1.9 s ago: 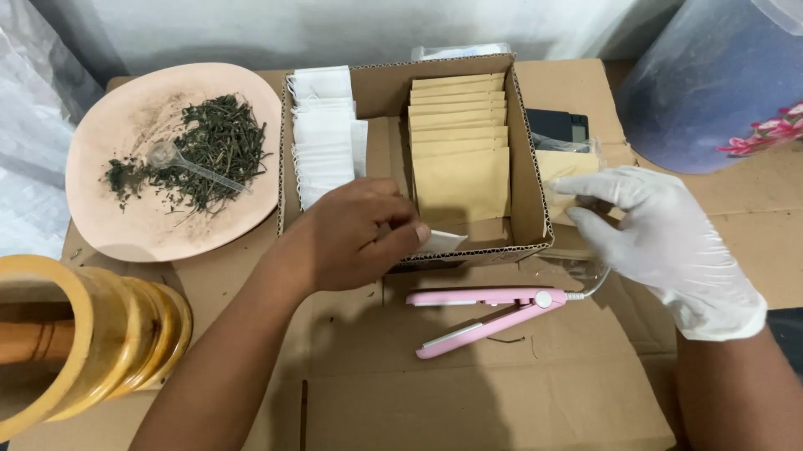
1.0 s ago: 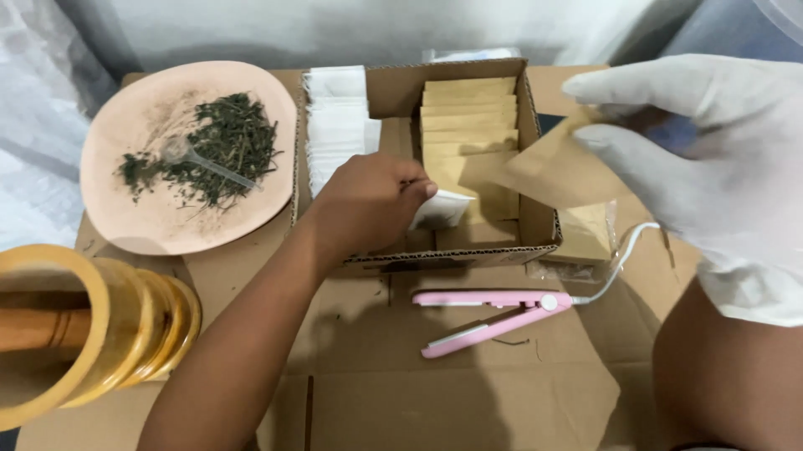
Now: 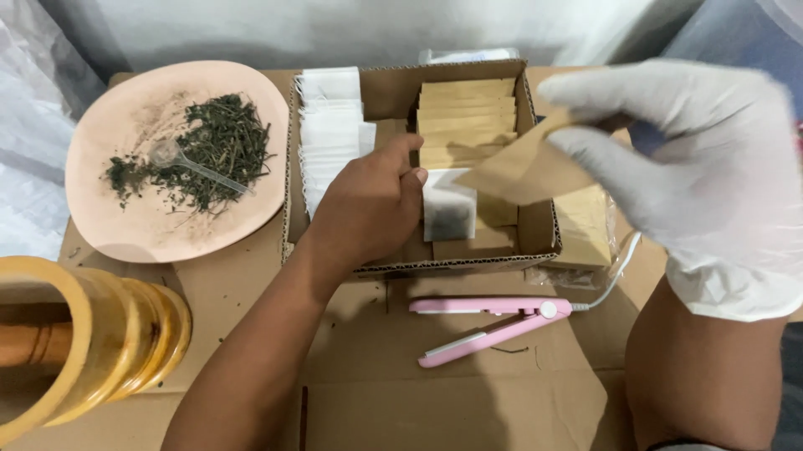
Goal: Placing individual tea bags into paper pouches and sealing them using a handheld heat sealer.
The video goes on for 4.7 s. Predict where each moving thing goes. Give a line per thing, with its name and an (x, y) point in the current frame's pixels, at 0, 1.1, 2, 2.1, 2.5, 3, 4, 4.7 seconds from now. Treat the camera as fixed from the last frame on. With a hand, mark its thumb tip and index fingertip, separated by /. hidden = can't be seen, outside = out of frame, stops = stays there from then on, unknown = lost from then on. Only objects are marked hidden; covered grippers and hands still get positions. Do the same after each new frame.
white filled tea bag: (449, 205) hidden hidden hidden hidden hidden (455, 172) (455, 172)
brown paper pouch: (529, 167) (446, 200) (447, 201) (445, 203) (449, 204) (447, 211) stops
left hand: (417, 172)/(417, 139) (443, 203)/(437, 131) (434, 208)/(425, 134) (433, 198)/(432, 135) (428, 193)/(430, 166) (427, 189)/(427, 167) (427, 207)/(433, 172) (428, 203)/(437, 185)
right hand: (558, 126)/(555, 88) (437, 175)/(429, 99) (459, 185)/(448, 148) (455, 189)/(443, 153) (452, 192)/(444, 155) (454, 199)/(451, 154) (458, 195)/(446, 144) (450, 195)/(447, 172)

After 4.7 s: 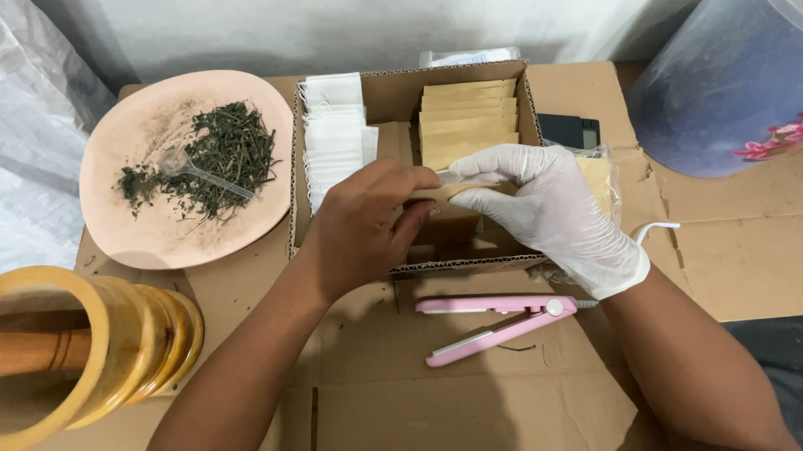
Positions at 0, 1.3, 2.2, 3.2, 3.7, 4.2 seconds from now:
left hand: (429, 205)/(437, 187) (427, 196)/(431, 189) (427, 200)/(430, 197) (425, 193)/(425, 201) (437, 223)/(417, 201) (425, 196)/(420, 202)
right hand: (450, 197)/(446, 174) (454, 202)/(441, 179) (448, 217)/(430, 187) (449, 217)/(431, 187) (449, 214)/(432, 182) (449, 208)/(437, 189)

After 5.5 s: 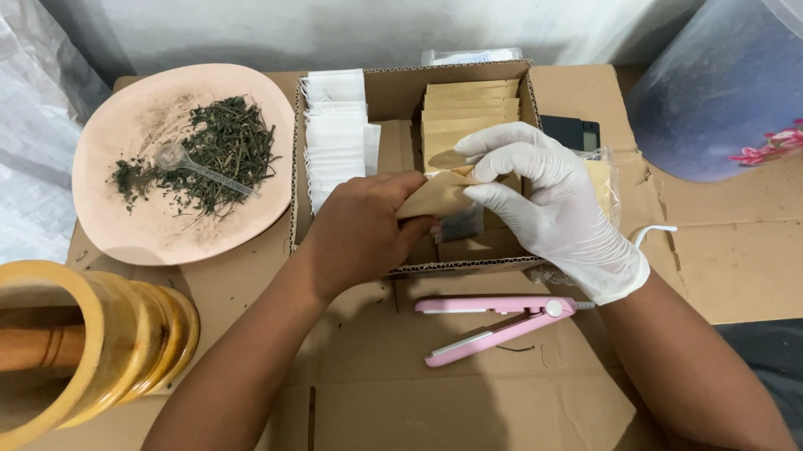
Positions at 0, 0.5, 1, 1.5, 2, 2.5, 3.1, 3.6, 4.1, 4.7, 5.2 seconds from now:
brown paper pouch: (439, 197) (441, 194) (442, 198) (441, 195) (443, 196) (446, 190) (448, 191) (458, 188) (449, 187) (452, 205) (449, 208)
left hand: (430, 223)/(421, 197) (415, 215)/(423, 195) (424, 230)/(431, 178) (419, 220)/(427, 194) (419, 223)/(430, 191) (411, 210)/(421, 194) (413, 222)/(424, 195) (443, 229)/(455, 143) (472, 197)/(490, 169) (443, 204)/(426, 197) (433, 195)/(428, 187)
right hand: (469, 185)/(476, 183) (467, 186)/(474, 191) (467, 188)/(459, 183) (454, 207)/(446, 187) (464, 196)/(452, 184) (460, 203)/(453, 189) (461, 195)/(455, 191) (461, 197)/(454, 194) (453, 207)/(444, 197) (448, 221)/(452, 209) (452, 206)/(436, 185)

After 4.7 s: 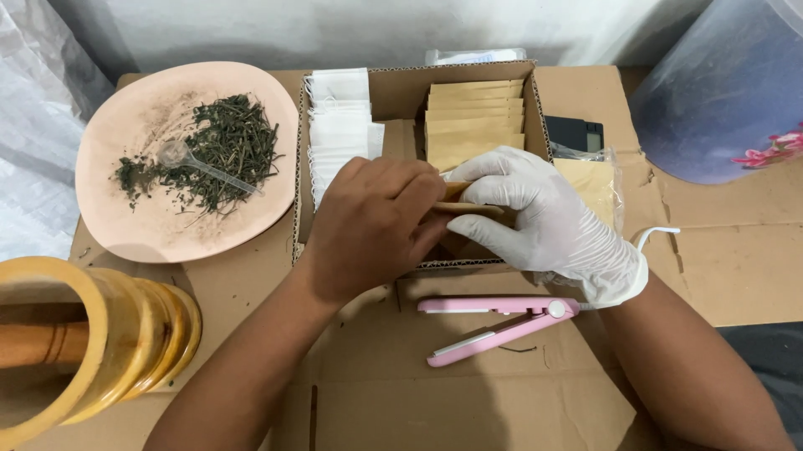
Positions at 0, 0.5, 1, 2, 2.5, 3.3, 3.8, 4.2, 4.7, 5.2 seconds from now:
brown paper pouch: (457, 205) (453, 208) (451, 194) (451, 209) (452, 214) (442, 212) (440, 215) (441, 217) (443, 218) (451, 222)
left hand: (447, 205)/(431, 197) (437, 195)/(432, 187) (414, 181)/(425, 177) (438, 226)/(441, 174) (434, 226)/(435, 209) (409, 199)/(425, 185) (402, 196)/(423, 199) (426, 209)/(443, 222) (422, 214)/(440, 221) (392, 205)/(424, 212)
right hand: (452, 222)/(456, 209) (456, 207)/(441, 186) (468, 186)/(468, 157) (468, 187)/(464, 189) (467, 191)/(458, 197) (474, 183)/(466, 198) (462, 196)/(456, 213) (462, 202)/(452, 220) (463, 202)/(448, 221) (499, 156)/(468, 136)

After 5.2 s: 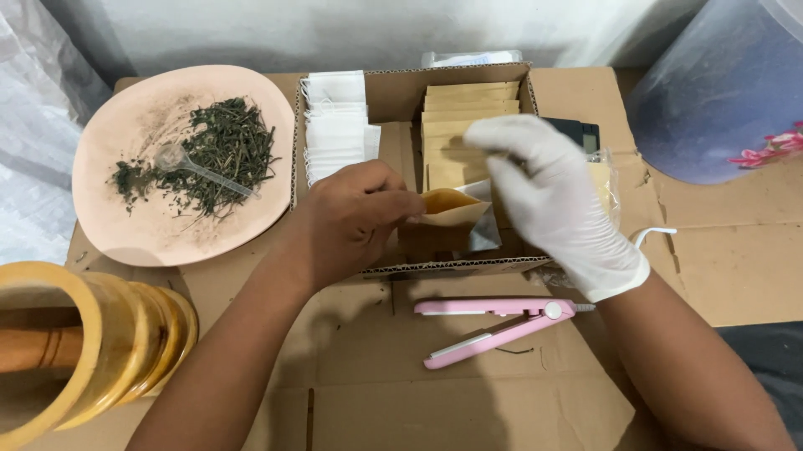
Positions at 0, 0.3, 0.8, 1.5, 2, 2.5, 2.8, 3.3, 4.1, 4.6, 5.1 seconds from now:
white filled tea bag: (484, 225) (484, 225) (479, 236) (469, 137) (469, 141) (466, 147) (456, 158) (460, 172) (464, 173) (468, 181) (467, 188)
brown paper pouch: (444, 223) (440, 221) (437, 219) (440, 209) (439, 208) (439, 208) (440, 209) (442, 211) (441, 212) (438, 218) (440, 219)
left hand: (386, 207)/(417, 214) (380, 201)/(408, 208) (385, 197)/(406, 202) (384, 195)/(423, 196) (386, 192)/(422, 194) (388, 189)/(422, 196) (386, 192)/(421, 196) (389, 193)/(415, 205) (390, 192)/(420, 202) (401, 197)/(417, 193) (412, 200)/(406, 182)
right hand: (491, 157)/(460, 137) (477, 182)/(460, 182) (493, 202)/(463, 183) (505, 132)/(505, 116) (515, 127)/(495, 139) (516, 132)/(510, 125) (504, 144)/(501, 132) (497, 157)/(492, 148) (471, 186)/(463, 140) (470, 185)/(458, 149) (464, 182)/(455, 126)

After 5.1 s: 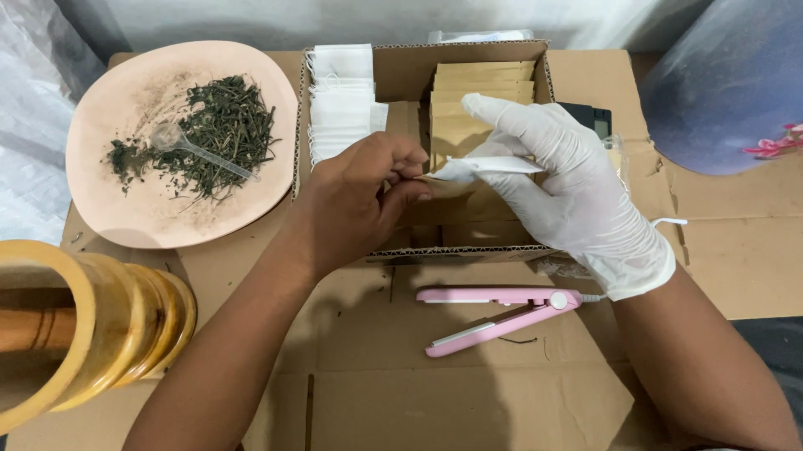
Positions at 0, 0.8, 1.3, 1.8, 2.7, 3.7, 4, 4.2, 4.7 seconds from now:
white filled tea bag: (483, 168) (477, 190) (472, 198) (464, 180) (454, 181) (463, 175) (467, 186) (467, 182) (467, 192)
brown paper pouch: (449, 203) (445, 215) (448, 227) (445, 213) stops
left hand: (420, 184)/(414, 164) (426, 187)/(420, 168) (392, 190)/(443, 188) (410, 189)/(432, 182) (420, 187)/(434, 176) (423, 194)/(426, 172) (426, 194)/(426, 177) (427, 197)/(426, 165) (415, 194)/(423, 174)
right hand: (476, 164)/(470, 103) (469, 184)/(457, 110) (469, 199)/(454, 111) (466, 186)/(463, 121) (465, 201)/(447, 127) (468, 180)/(462, 113) (465, 199)/(459, 120) (461, 200)/(447, 130) (458, 213)/(439, 143)

